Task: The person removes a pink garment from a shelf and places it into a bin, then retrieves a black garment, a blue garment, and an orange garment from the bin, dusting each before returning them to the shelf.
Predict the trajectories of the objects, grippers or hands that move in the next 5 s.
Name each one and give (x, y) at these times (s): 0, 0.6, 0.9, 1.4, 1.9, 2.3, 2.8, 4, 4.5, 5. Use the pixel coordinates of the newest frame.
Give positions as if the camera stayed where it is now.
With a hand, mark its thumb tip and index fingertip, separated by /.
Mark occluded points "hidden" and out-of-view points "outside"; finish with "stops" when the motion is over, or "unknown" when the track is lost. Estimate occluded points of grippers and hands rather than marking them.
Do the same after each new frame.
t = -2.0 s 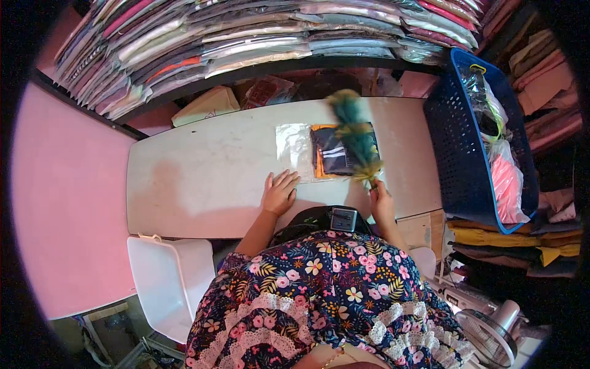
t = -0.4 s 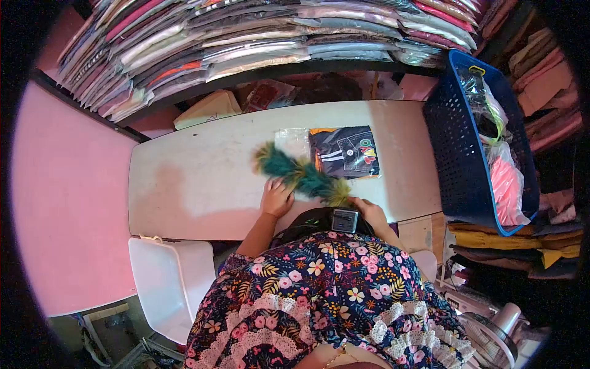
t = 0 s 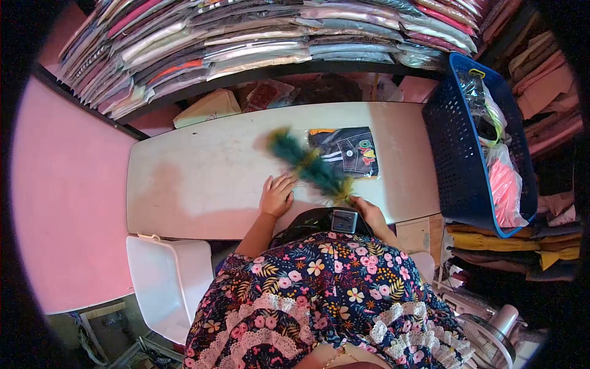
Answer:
green feather duster: (315, 170) (327, 160) (350, 155) (335, 159) (320, 163) (376, 152) (378, 152) (309, 172) (304, 165) (311, 159)
bagged orange and navy garment: (334, 153) (334, 153) (334, 153) (334, 153) (334, 153) (334, 153) (303, 177) (302, 160) stops
right hand: (357, 206)/(357, 195) (362, 204)/(364, 192) (371, 204)/(373, 193) (364, 206)/(366, 195) (357, 204)/(359, 193) (386, 186)/(394, 172) (336, 170)/(343, 165) (344, 212)/(343, 199) (340, 210)/(338, 196) (341, 198)/(340, 186)

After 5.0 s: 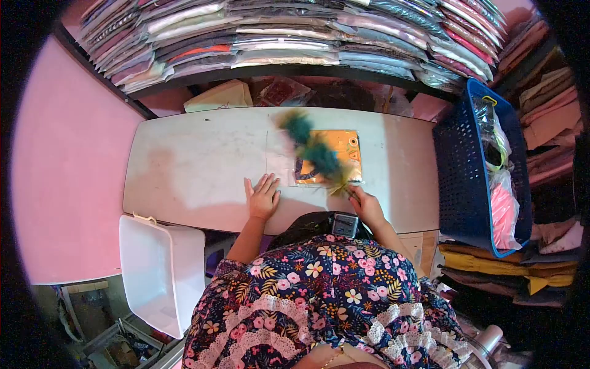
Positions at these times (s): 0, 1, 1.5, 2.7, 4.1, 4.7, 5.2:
green feather duster: (323, 159) (315, 181) (344, 158) (300, 190) (330, 154) (399, 146) (399, 146)
bagged orange and navy garment: (317, 158) (317, 158) (317, 158) (317, 158) (317, 158) (317, 159) (319, 175)
left hand: (278, 192)/(277, 180) (273, 192)/(275, 182) (271, 191)/(274, 181) (274, 194)/(273, 176) (274, 192)/(276, 183) (281, 204)/(286, 198) (290, 176)/(291, 178)
right hand: (351, 199)/(351, 186) (356, 212)/(355, 201) (366, 209)/(368, 197) (345, 213)/(341, 201) (356, 199)/(357, 188) (343, 166)/(343, 153) (329, 149)/(334, 144)

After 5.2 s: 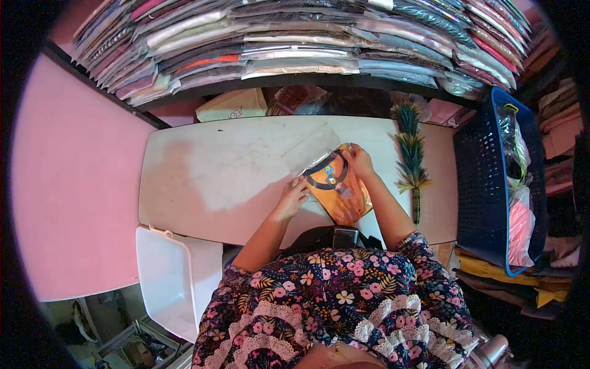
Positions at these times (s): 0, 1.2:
left hand: (303, 180)/(305, 180) (304, 201)/(312, 192)
right hand: (343, 152)/(350, 146) (350, 210)/(349, 194)

